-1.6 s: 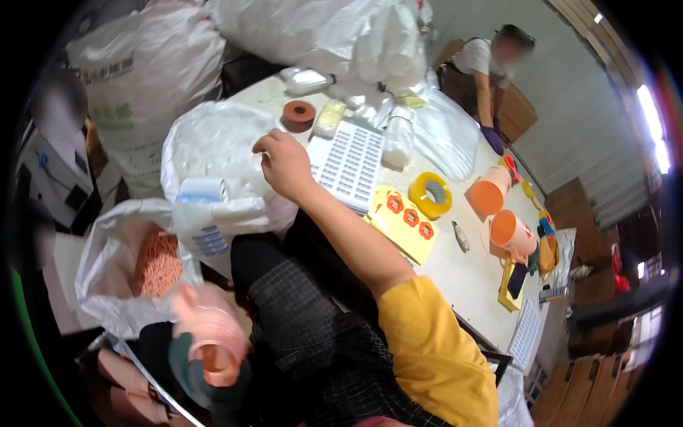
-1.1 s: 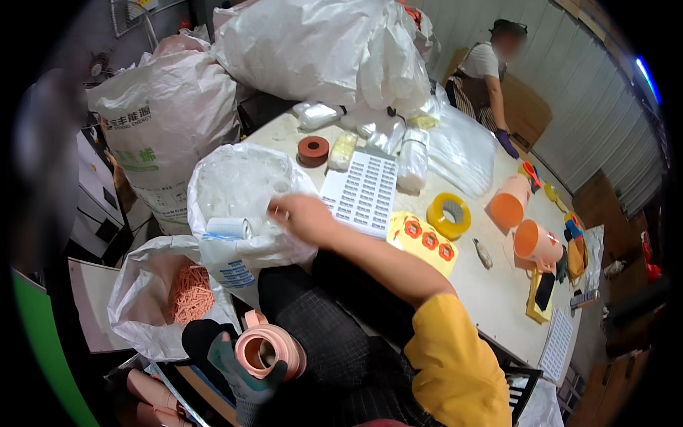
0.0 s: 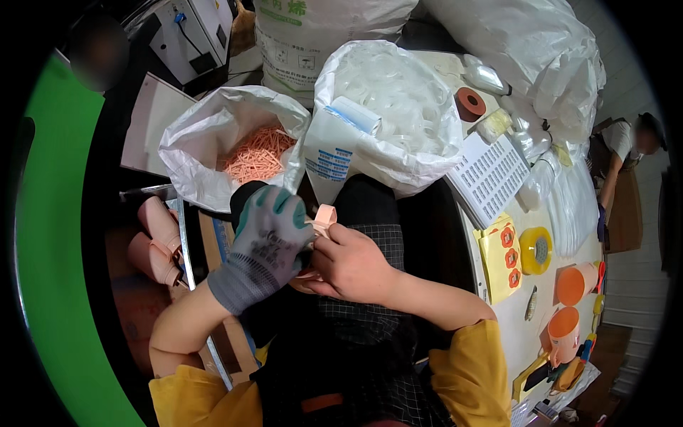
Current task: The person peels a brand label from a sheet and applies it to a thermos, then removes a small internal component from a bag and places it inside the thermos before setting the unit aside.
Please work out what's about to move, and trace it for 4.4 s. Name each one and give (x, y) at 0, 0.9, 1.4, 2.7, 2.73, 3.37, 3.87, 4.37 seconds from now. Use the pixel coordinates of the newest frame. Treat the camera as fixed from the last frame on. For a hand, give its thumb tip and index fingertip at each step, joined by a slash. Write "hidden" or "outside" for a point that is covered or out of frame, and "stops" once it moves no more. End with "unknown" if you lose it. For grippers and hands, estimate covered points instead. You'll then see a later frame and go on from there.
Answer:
pink thermos shell: (315, 251) (348, 292) (350, 291) (357, 276) (353, 266) (321, 267) (335, 259) (314, 257)
small blue barcode sticker: hidden hidden hidden (321, 260) (309, 254) (270, 257) hidden hidden
left hand: (298, 246)/(305, 222) (343, 309)/(349, 282) (316, 173)/(301, 140) (313, 268)/(310, 262) (301, 262)/(299, 256) (261, 260)/(261, 257) (278, 272)/(283, 257) (321, 263)/(312, 232)
right hand: (309, 282)/(322, 264) (385, 287)/(387, 271) (340, 173)/(343, 154) (380, 330)/(395, 276) (375, 327)/(395, 270) (348, 321)/(337, 302) (353, 264)/(361, 208) (511, 253)/(517, 249)

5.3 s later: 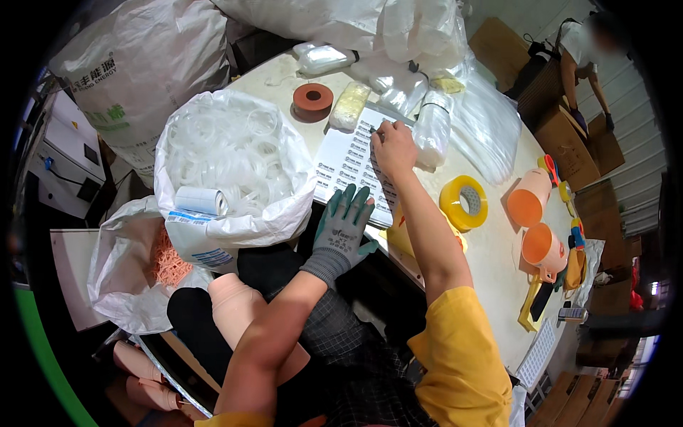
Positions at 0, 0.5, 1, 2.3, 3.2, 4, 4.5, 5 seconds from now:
pink thermos shell: (248, 318) (248, 318) (263, 331) (259, 336) (253, 327) stops
small craft knife: (377, 132) (364, 140) (258, 332) (270, 329) (452, 261) (459, 245) (272, 351) (265, 356)
small brand name label: (375, 130) (370, 136) (253, 328) (243, 328) hidden hidden hidden hidden
orange flower sticker: (437, 230) (437, 230) (437, 230) (437, 230) (437, 230) (447, 238) (260, 329) (263, 333)
left hand: (374, 242)/(371, 196) (377, 248)/(370, 207) (276, 356)/(261, 351) (234, 340)/(224, 329) (383, 296)/(393, 255) (408, 278)/(419, 242) (308, 381)/(275, 369) (306, 368)/(270, 346)
right hand: (375, 135)/(381, 134) (377, 134)/(373, 123) (276, 329)/(257, 326) (271, 325)/(265, 307) (437, 255)/(442, 248) (452, 237)/(451, 220) (286, 340)/(266, 334) (288, 343)/(266, 334)

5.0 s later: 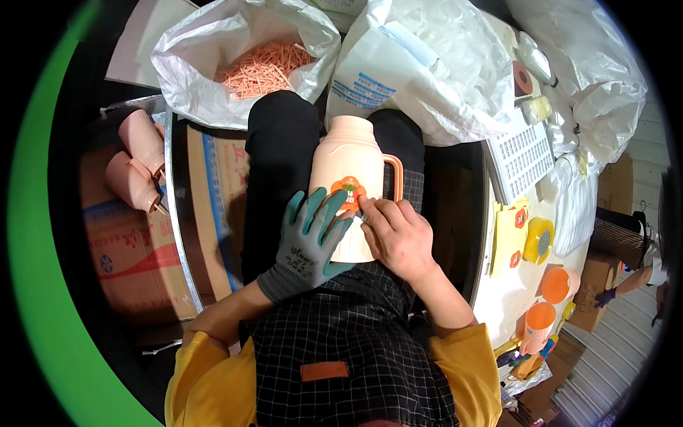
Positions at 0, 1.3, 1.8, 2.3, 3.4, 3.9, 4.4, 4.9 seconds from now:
pink thermos shell: (348, 187) (582, 244) (574, 236) stops
pink thermos shell: (132, 181) (132, 181) (132, 181) (138, 191) (357, 204) (322, 190) (257, 131) (351, 200)
small craft knife: (368, 217) hidden hidden hidden (524, 300) stops
orange flower sticker: (348, 194) (594, 240) hidden hidden hidden hidden hidden hidden
left hand: (352, 257)/(348, 212) (366, 261)/(391, 230) (195, 187)/(175, 190) (169, 186)/(153, 194) (360, 234)/(364, 195) (337, 226)/(329, 203) (289, 170)/(236, 123) (361, 225)/(352, 174)
right hand: (366, 222)/(364, 197) (571, 259)/(582, 262) (510, 251)/(530, 259) (415, 178)/(418, 152) (343, 237)/(379, 184) (317, 212)/(328, 166) (269, 170)/(260, 113) (470, 71)/(469, 61)

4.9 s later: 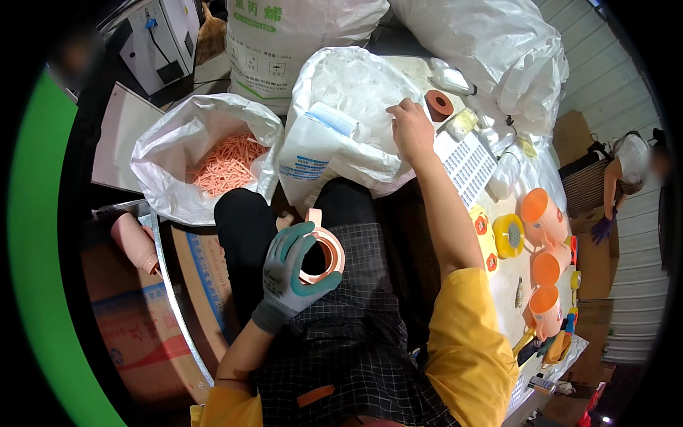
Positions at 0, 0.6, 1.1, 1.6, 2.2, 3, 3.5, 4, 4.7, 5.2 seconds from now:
pink thermos shell: (319, 254) (314, 244) (304, 247) (312, 257) (319, 274) (319, 274) (320, 266) (313, 271) (323, 277) (309, 260)
translucent plastic ring: (393, 113) (317, 226) (300, 239) (312, 259) hidden hidden hidden hidden hidden hidden
small blue barcode sticker: hidden hidden hidden hidden hidden (303, 204) (299, 251) (270, 260) hidden hidden
left hand: (336, 275)/(316, 235) (330, 273)/(317, 246) (309, 261)/(297, 244) (307, 250)/(298, 245) (301, 189)/(298, 170) (299, 213)/(295, 205) (288, 260)/(281, 249) (263, 265)/(257, 258) (320, 285)/(320, 256) (320, 246)/(319, 218)
right hand: (395, 120)/(391, 111) (323, 256)/(325, 242) (311, 283)/(317, 266) (318, 286)/(324, 264) (312, 169)/(311, 154) (339, 198)/(348, 178) (347, 330)/(359, 267) (343, 321)/(334, 296) (328, 222)/(330, 199) (508, 291)/(516, 292)

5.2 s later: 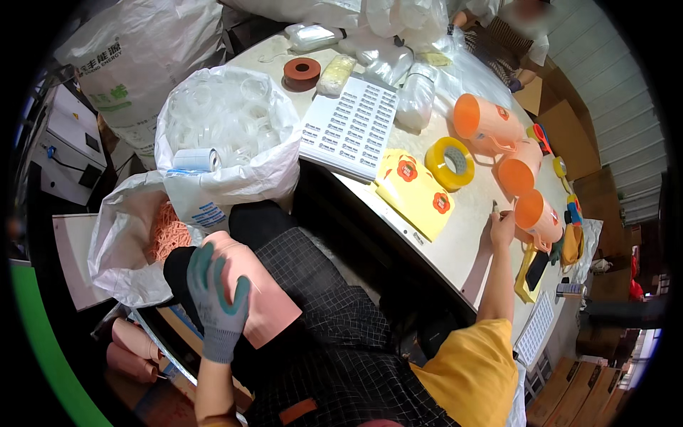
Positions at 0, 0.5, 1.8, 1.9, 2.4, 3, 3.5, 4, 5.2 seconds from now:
pink thermos shell: (251, 290) (244, 278) (248, 288) (255, 289) (263, 286) (258, 286) (247, 305) (243, 282) (243, 282)
small craft knife: (496, 212) (368, 106) (268, 266) (266, 275) (265, 278) (263, 293) (300, 295) (419, 195) (268, 279)
small brand name label: hidden (366, 103) (252, 271) (243, 278) (246, 281) (249, 278) hidden hidden hidden
orange flower sticker: (407, 170) (407, 170) (407, 170) (407, 170) (407, 170) (407, 170) (407, 170) (407, 170) (253, 277)
left hand: (243, 279)/(226, 256) (364, 194)/(357, 151) (262, 306)/(250, 299) (263, 310)/(250, 305) (273, 317)/(267, 312) (268, 312)/(256, 305) (193, 259)/(199, 253) (390, 237)/(397, 198) (291, 344)/(252, 317)
right hand: (492, 215)/(501, 213) (367, 114)/(371, 106) (283, 275)/(263, 262) (269, 286)/(248, 276) (269, 287)/(250, 278) (274, 293)/(252, 279) (288, 303)/(281, 280) (413, 196)/(420, 192) (272, 292)/(252, 282)

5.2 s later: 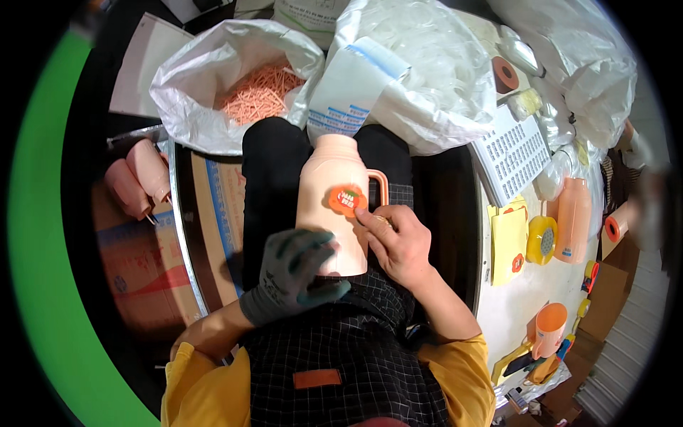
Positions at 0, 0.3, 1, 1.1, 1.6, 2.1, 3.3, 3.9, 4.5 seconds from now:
pink thermos shell: (334, 205) (335, 204) (337, 207) (338, 208) (331, 211) (597, 182) hidden (598, 189) (598, 189)
small craft knife: (379, 220) (365, 233) (369, 220) (371, 222) hidden hidden hidden hidden hidden
orange flower sticker: (347, 200) (339, 215) (341, 216) (346, 219) (314, 211) (613, 175) hidden hidden hidden
left hand: (343, 289)/(338, 245) (345, 277)/(316, 226) (342, 272)/(333, 228) (334, 270)/(330, 231) (310, 249)/(300, 221) (353, 281)/(362, 240) outside/(466, 426) (509, 410)/(522, 391) (455, 373)/(465, 343)
right hand: (363, 230)/(359, 210) (357, 243)/(344, 227) (369, 237)/(349, 220) (375, 238)/(356, 217) (342, 265)/(338, 228) (596, 200)/(607, 206) (356, 237)/(344, 222) (339, 234)/(324, 226) (238, 113)/(224, 112)

